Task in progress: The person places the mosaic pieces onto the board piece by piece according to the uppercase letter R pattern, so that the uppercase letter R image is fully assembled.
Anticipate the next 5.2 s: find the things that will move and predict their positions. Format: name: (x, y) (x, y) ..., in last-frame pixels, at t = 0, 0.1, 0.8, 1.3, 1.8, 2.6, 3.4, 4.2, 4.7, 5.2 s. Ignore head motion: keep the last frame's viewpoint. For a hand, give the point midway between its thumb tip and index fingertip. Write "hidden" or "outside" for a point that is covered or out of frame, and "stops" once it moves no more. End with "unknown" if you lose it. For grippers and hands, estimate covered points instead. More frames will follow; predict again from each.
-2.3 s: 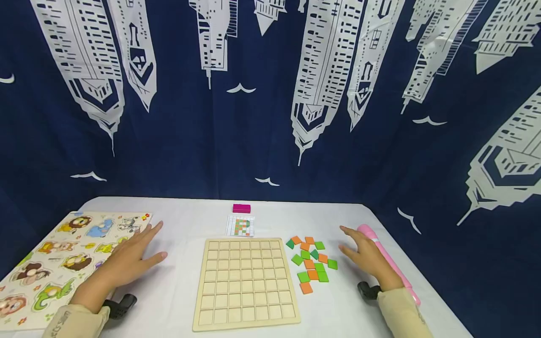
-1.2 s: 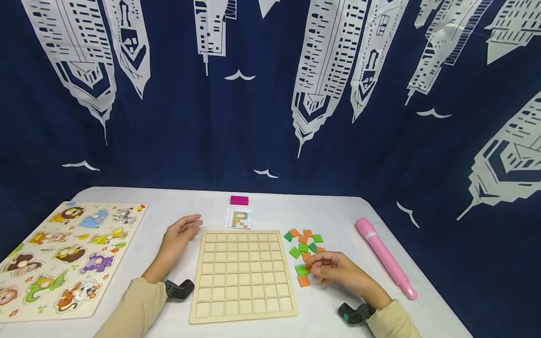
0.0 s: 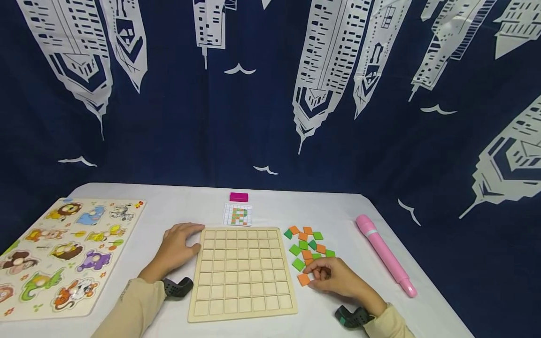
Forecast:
orange square tile: (303, 279) (304, 280) (300, 267) (283, 248) (262, 240) (235, 237) (231, 243) stops
right hand: (312, 280) (313, 280) (309, 269) (292, 250) (270, 241) (243, 238) (239, 245) (257, 240) (291, 243) (315, 249)

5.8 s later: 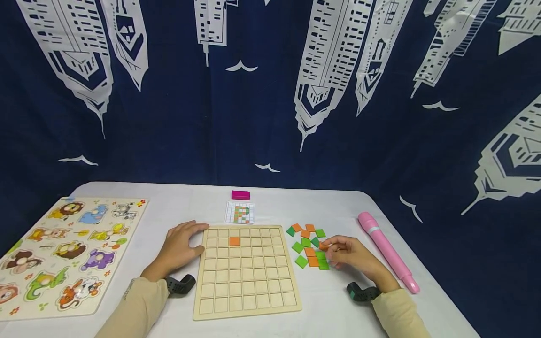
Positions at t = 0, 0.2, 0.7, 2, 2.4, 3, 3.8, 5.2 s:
light green square tile: (324, 265) (324, 265) (323, 265) (300, 246) (280, 239) (257, 239) (245, 240) (245, 241)
right hand: (330, 252) (334, 261) (334, 266) (310, 248) (290, 242) (266, 239) (255, 242) (313, 236)

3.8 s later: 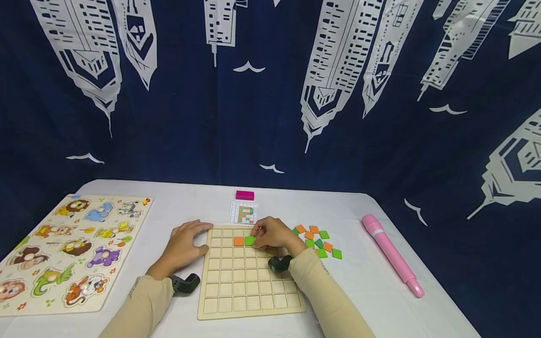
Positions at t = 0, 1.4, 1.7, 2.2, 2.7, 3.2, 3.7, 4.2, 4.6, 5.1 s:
orange square tile: (317, 263) (317, 263) (317, 263) (317, 263) (316, 263) (316, 264) (314, 256) (289, 242) (273, 239) (262, 239)
right hand: (259, 243) (318, 237) (328, 242) (328, 255) (328, 266) (327, 267) (324, 258) (300, 245) (282, 241) (272, 241)

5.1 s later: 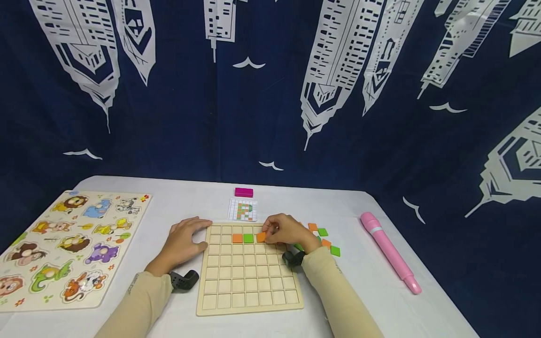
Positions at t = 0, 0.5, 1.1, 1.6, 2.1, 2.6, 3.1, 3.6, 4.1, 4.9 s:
dark green cut-corner tile: (318, 241) (318, 241) (318, 241) (318, 241) (318, 241) (318, 240) (317, 238) (316, 237) (309, 231) (277, 235)
right hand: (271, 238) (268, 240) (291, 228) (323, 228) (327, 235) (326, 241) (326, 242) (324, 241) (315, 233) (284, 237)

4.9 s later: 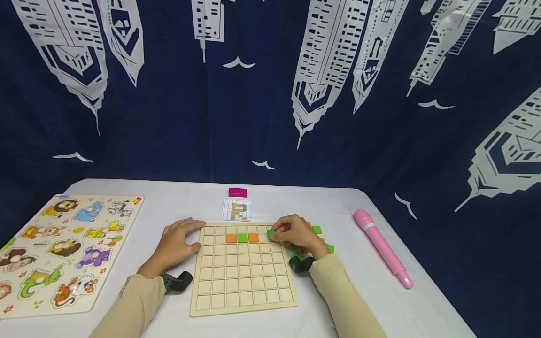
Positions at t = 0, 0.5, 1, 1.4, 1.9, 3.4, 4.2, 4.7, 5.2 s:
light green square tile: (297, 258) (297, 258) (297, 258) (297, 258) (297, 258) (297, 258) (295, 252) (269, 247) (245, 246)
right hand: (278, 236) (270, 239) (268, 239) (272, 235) (301, 237) (308, 257) (305, 254) (279, 247) (256, 247)

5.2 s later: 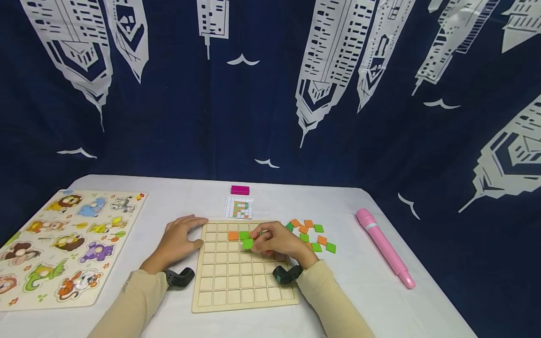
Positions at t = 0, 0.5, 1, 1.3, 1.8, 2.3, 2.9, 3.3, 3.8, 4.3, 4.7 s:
light green square tile: (248, 244) (238, 246) stops
right hand: (258, 245) (247, 245) (243, 246) (243, 247) (263, 239) (299, 235) (317, 230) (315, 241) (318, 249) stops

